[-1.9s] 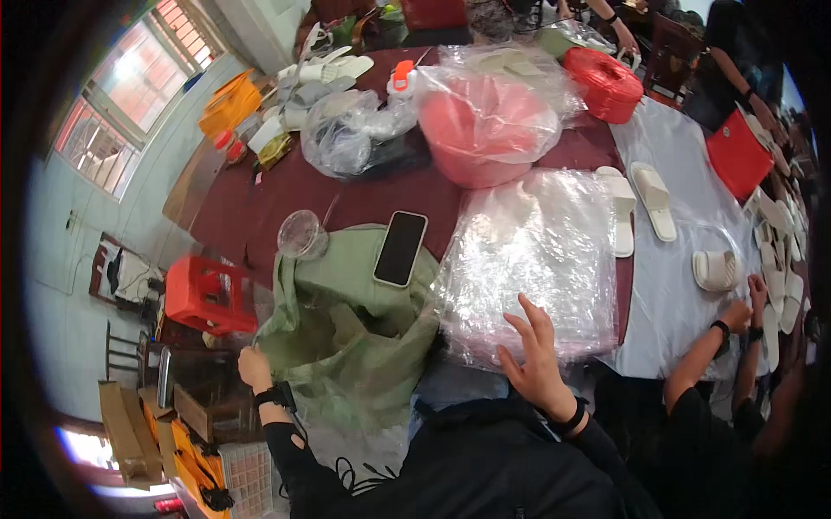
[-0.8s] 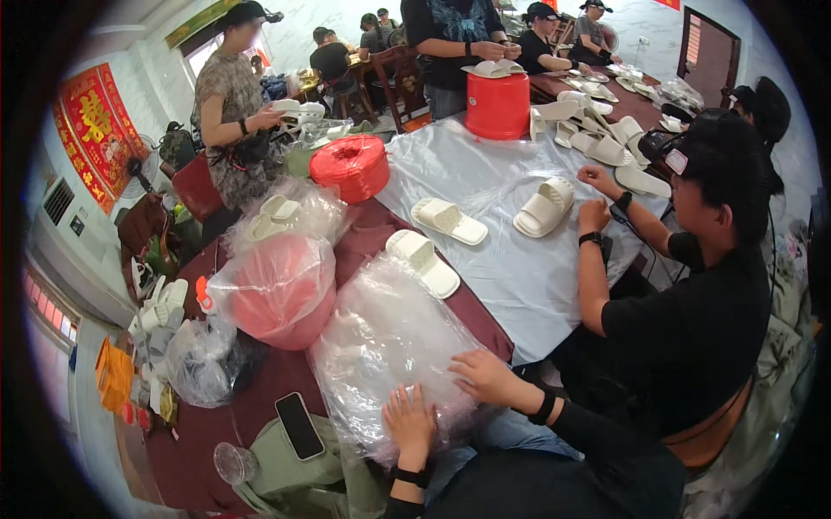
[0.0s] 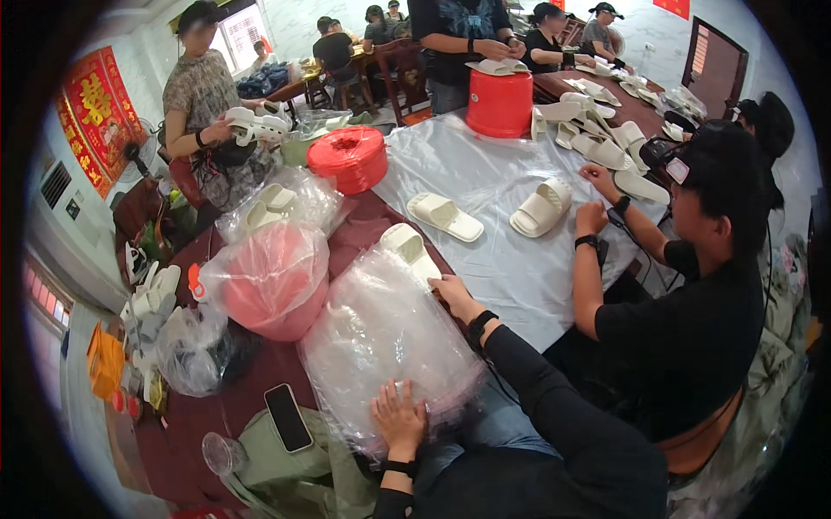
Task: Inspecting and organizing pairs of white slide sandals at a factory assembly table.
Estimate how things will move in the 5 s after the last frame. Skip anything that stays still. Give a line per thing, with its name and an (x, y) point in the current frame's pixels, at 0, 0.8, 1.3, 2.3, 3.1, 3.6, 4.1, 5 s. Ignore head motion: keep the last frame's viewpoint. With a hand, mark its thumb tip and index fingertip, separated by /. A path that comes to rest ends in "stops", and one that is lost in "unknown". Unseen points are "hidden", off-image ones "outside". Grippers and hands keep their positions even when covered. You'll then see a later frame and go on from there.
white slide sandal: (413, 257) (458, 215) (392, 339) (388, 365) (436, 401) (462, 446) (452, 461) (442, 406)
white slide sandal: (445, 217) (445, 263) (345, 321) (412, 317) (429, 346) (447, 394) (440, 411) (482, 354)
right hand: (429, 279)/(432, 281) (549, 242)/(531, 220) (433, 338)/(421, 322) (427, 368)/(418, 356) (461, 400)/(435, 375) (505, 441)/(471, 426) (501, 451)/(466, 438) (481, 406)/(471, 393)

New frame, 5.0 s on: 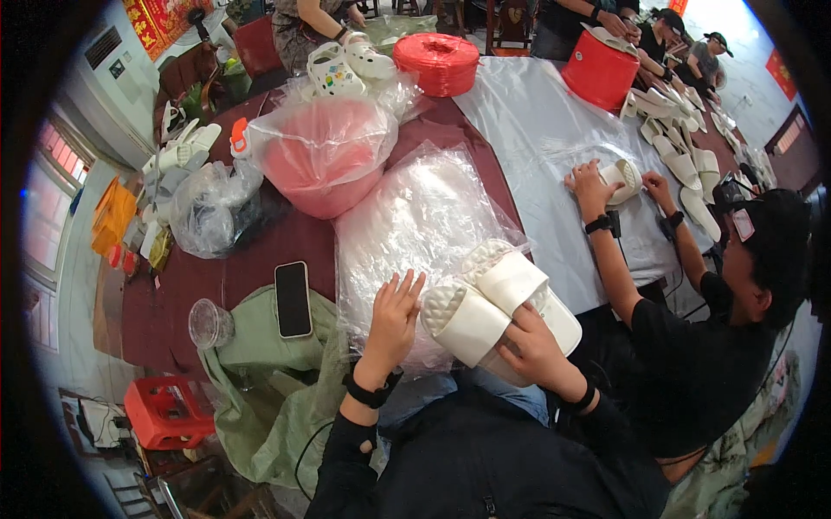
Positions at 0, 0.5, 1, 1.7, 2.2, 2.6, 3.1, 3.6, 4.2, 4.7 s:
white slide sandal: (474, 331) (474, 326) (476, 314) (423, 270) (412, 253) (413, 258) (407, 253) (407, 254) (408, 255) (404, 250)
white slide sandal: (523, 292) (525, 292) (524, 289) (475, 263) (463, 251) (466, 253) (461, 250) (457, 263) (467, 233) (466, 235)
clear plastic bag: (422, 247) (428, 242) (433, 249) (449, 248) (443, 245) (447, 249) (441, 247) stops
left hand: (418, 304)/(424, 275) (447, 321)/(458, 289) (461, 337)/(478, 316) (419, 296)/(412, 283) (404, 300)/(411, 292) (409, 303)/(413, 291) (420, 313)/(422, 298) (417, 317)/(420, 296) (423, 315)/(421, 300) (416, 310)/(420, 303)
right hand: (502, 346)/(499, 328) (498, 346)/(496, 329) (495, 345)/(498, 329) (437, 292)/(445, 286) (421, 290)/(425, 261) (427, 321)/(432, 282) (427, 309)/(426, 275) (456, 326)/(459, 290) (471, 292)/(475, 274) (472, 299)/(483, 271)

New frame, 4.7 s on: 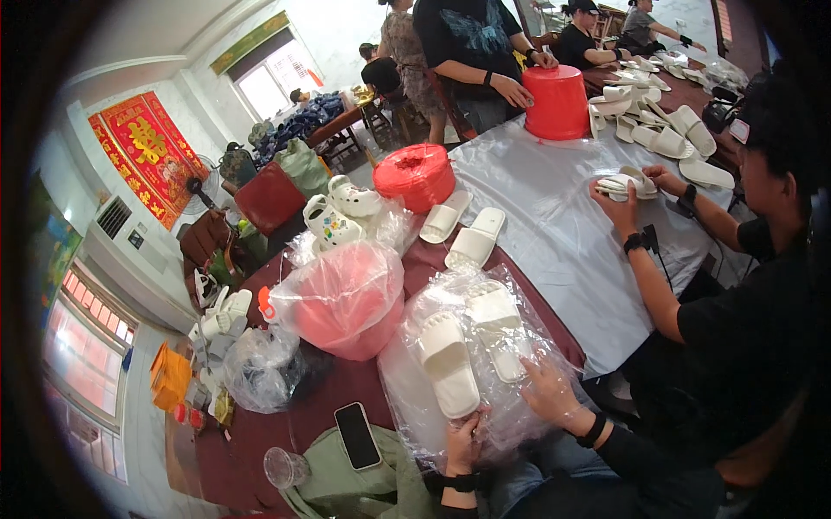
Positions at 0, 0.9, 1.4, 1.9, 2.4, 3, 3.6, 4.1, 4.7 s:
white slide sandal: (500, 331) (505, 333) (495, 334) (495, 333) (475, 330) (480, 338) (477, 345) (482, 343) (494, 351)
clear plastic bag: (478, 357) (483, 359) (475, 358) (472, 357) (462, 358) (463, 362) (458, 362) (460, 365) (466, 367)
left hand: (477, 414)/(479, 407) (478, 415)/(479, 407) (479, 412)/(481, 406) (486, 403)/(487, 392) (488, 423)/(488, 413) (470, 422)/(475, 409) (477, 420)/(473, 404) (481, 415)/(482, 405) (487, 420)/(490, 416)
right hand: (525, 387)/(526, 358) (550, 392)/(565, 400) (531, 391)/(533, 385) (483, 420)/(479, 410) (476, 440)/(468, 437) (493, 417)/(492, 416) (494, 433)/(482, 422) (503, 361)/(491, 347) (496, 258)/(505, 234)

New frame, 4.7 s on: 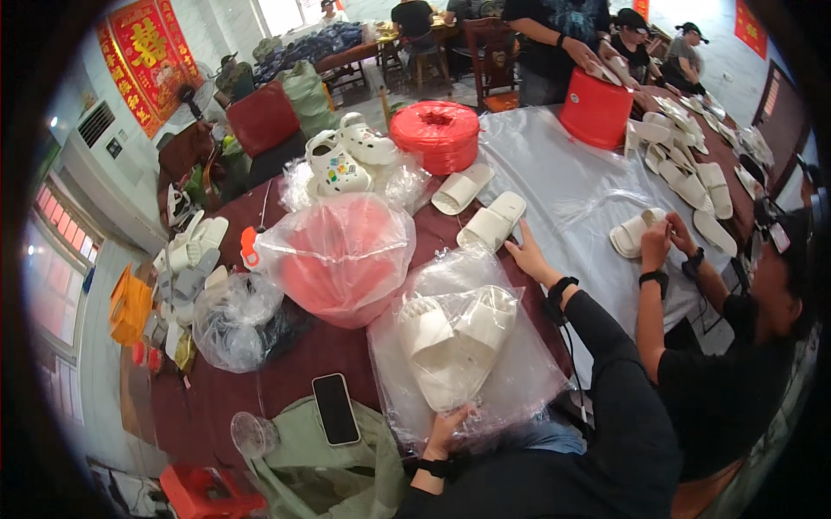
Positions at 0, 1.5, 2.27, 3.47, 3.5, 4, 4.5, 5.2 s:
white slide sandal: (432, 350) (312, 512) hidden hidden hidden hidden hidden hidden
white slide sandal: (480, 335) (319, 441) hidden hidden hidden hidden hidden hidden
clear plastic bag: (454, 348) (322, 507) (338, 481) hidden hidden (332, 487) stops
white slide sandal: (491, 223) (573, 337) (574, 328) (568, 310) (569, 306) (542, 438) (519, 458) (521, 436)
white slide sandal: (462, 188) (462, 188) (462, 188) (567, 261) (570, 255) (531, 368) (529, 399) (556, 385)
left hand: (466, 406)/(468, 401) outside/(384, 504) (312, 462)/(333, 464) (449, 429)/(449, 407) (447, 428)/(448, 406) (444, 403)/(449, 394) (468, 389)/(470, 370) (476, 408)/(484, 386)
right hand: (507, 243)/(520, 221) (572, 324)/(583, 300) (564, 329)/(573, 308) (585, 270)/(573, 273) (593, 264)/(577, 264) (588, 377)/(548, 385) (559, 414)/(528, 419) (566, 412)/(539, 400)

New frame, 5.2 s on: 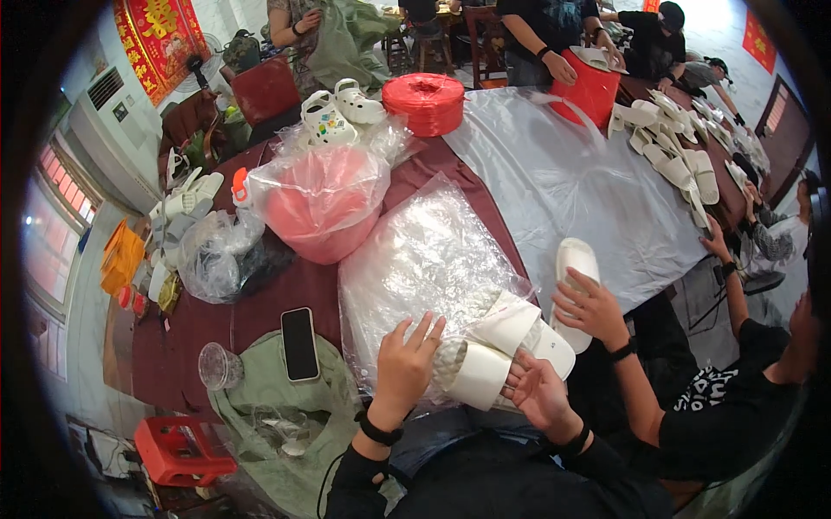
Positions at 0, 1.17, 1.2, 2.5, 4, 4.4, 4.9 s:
white slide sandal: (478, 375) (476, 303) (473, 304) (442, 309) (414, 297) (418, 294) (420, 293)
white slide sandal: (519, 330) (517, 286) (514, 289) (490, 290) (460, 282) stops
clear plastic bag: (428, 285) (486, 316) (490, 318) (475, 320) (447, 315) stops
left hand: (434, 345)/(441, 320) (447, 365)/(444, 337) (425, 338)/(415, 311) (414, 319)/(386, 287) (422, 363)/(400, 321) (419, 364)/(402, 320) (423, 361)/(407, 318)
right hand: (529, 358)/(502, 346) (501, 296)/(490, 286) (502, 296)/(492, 288) (474, 306)/(452, 298) (462, 368)/(455, 338) (495, 392)/(486, 362) (547, 341)/(526, 376)

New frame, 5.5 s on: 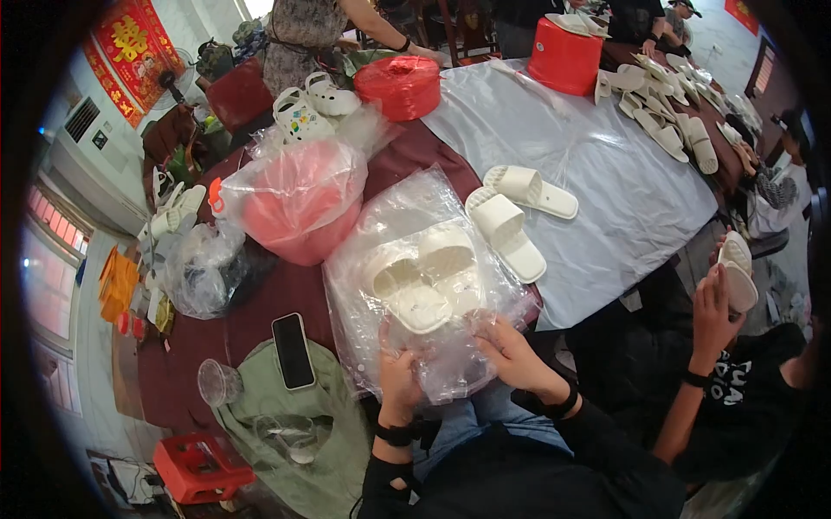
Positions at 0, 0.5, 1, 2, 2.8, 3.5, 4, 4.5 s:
white slide sandal: (406, 288) (392, 297) (348, 289) (368, 288) (368, 291) stops
white slide sandal: (453, 269) (442, 277) (392, 261) (413, 265) stops
clear plastic bag: (435, 296) (421, 295) (381, 286) (393, 286) stops
left hand: (418, 351)/(391, 315) (422, 337)/(446, 342) (406, 328)/(429, 316) (426, 333)/(438, 330) (408, 324)/(430, 322) (416, 330)/(435, 328) (417, 338)/(428, 329) (419, 330)/(435, 329)
right hand: (478, 345)/(468, 332) (452, 367)/(444, 352) (443, 359)/(433, 342) (415, 376)/(413, 339) (430, 338)/(425, 327) (436, 379)/(442, 334) (446, 377)/(411, 360) (446, 355)/(436, 337)

